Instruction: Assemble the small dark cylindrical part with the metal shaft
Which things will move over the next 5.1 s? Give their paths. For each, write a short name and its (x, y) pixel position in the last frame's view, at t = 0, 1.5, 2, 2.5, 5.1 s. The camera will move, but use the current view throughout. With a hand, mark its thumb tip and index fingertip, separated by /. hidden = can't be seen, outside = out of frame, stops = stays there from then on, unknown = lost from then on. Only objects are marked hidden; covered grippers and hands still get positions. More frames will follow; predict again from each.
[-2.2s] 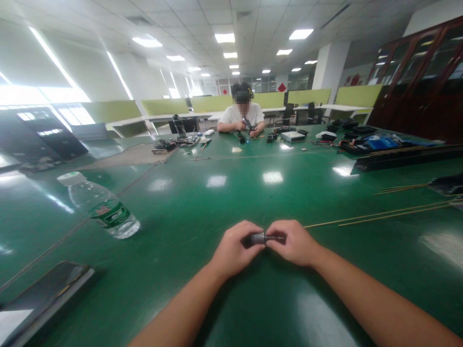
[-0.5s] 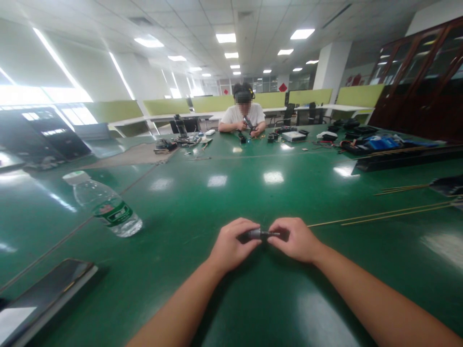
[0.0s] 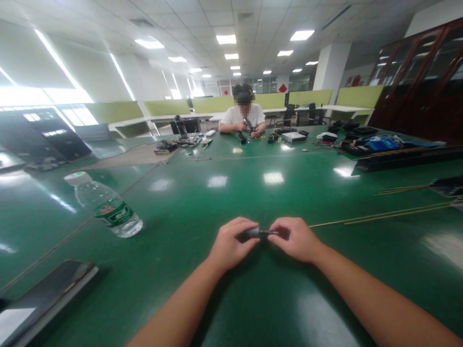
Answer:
small dark cylindrical part with metal shaft: (254, 232) hidden hidden outside hidden
right hand: (271, 238)/(271, 238) (270, 236)/(272, 236) (269, 240)/(270, 239) (269, 248)/(270, 248) (266, 256)/(267, 255)

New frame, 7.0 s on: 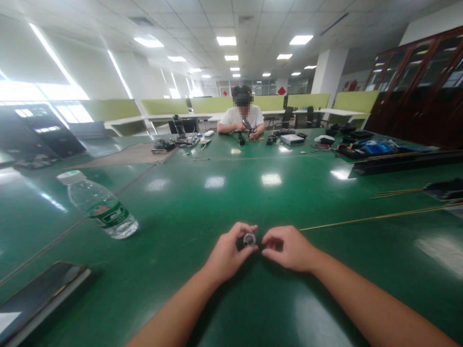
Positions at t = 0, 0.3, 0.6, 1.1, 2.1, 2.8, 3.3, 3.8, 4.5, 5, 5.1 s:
right hand: (264, 253)/(263, 248) (265, 253)/(263, 249) (265, 253)/(263, 250) (264, 253)/(263, 249) (265, 253)/(263, 248) (266, 251)/(260, 235) (266, 251)/(260, 242) (266, 251)/(261, 247) stops

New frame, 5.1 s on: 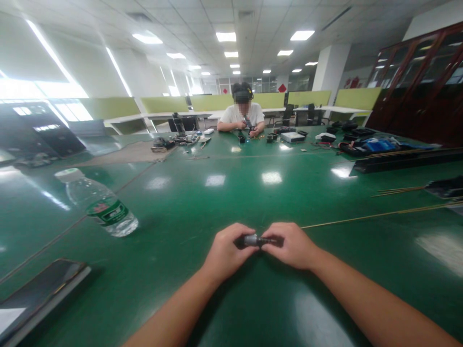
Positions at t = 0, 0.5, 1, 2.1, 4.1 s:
small dark cylindrical part with metal shaft: (251, 240) (249, 238) (248, 238) (245, 235) outside
left hand: (255, 247)/(255, 236) (254, 245)/(253, 235) (252, 243)/(251, 234) (249, 240)/(248, 231) (183, 298)/(190, 279)
right hand: (265, 247)/(262, 244) (266, 244)/(263, 241) (267, 243)/(265, 240) (269, 238)/(268, 238) (260, 267)/(260, 262)

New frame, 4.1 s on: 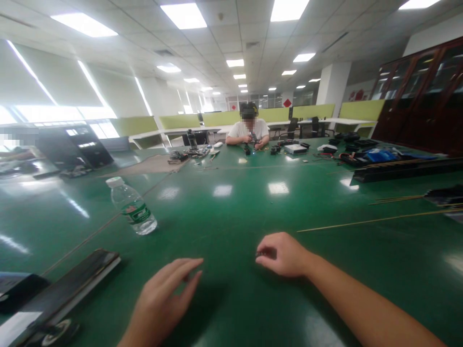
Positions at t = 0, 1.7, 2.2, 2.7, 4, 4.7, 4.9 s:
small dark cylindrical part with metal shaft: (58, 333) (58, 333) hidden hidden (253, 233) stops
right hand: (259, 261)/(260, 258) (262, 263)/(261, 260) (262, 263)/(261, 259) (264, 258)/(261, 255) (267, 246)/(256, 235) (267, 248)/(262, 247) (267, 248)/(262, 246)

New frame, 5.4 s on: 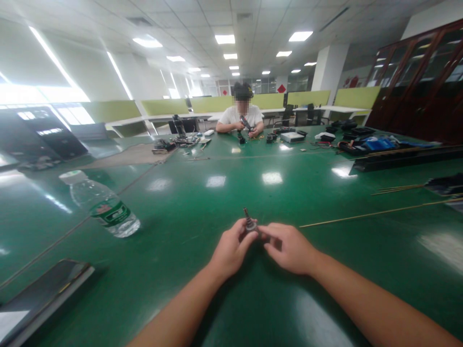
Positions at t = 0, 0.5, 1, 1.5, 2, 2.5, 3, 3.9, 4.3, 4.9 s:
small dark cylindrical part with metal shaft: (250, 225) (250, 227) (253, 235) (254, 236) (255, 237) (254, 238) (253, 238) (249, 235) (248, 233) (237, 226)
left hand: (256, 232)/(257, 222) (255, 234)/(256, 222) (259, 239)/(256, 231) (259, 242)/(259, 234) (260, 243)/(260, 235) (260, 243)/(259, 234) (258, 244)/(258, 235) (254, 241)/(253, 231) (252, 240)/(251, 230) (246, 230)/(240, 221)
right hand: (268, 246)/(254, 231) (268, 245)/(258, 233) (269, 242)/(262, 225) (267, 241)/(261, 236) (266, 242)/(261, 239) (266, 244)/(264, 240) (266, 242)/(264, 241) (267, 239)/(267, 237) (270, 238)/(269, 236) (270, 239)/(271, 237)

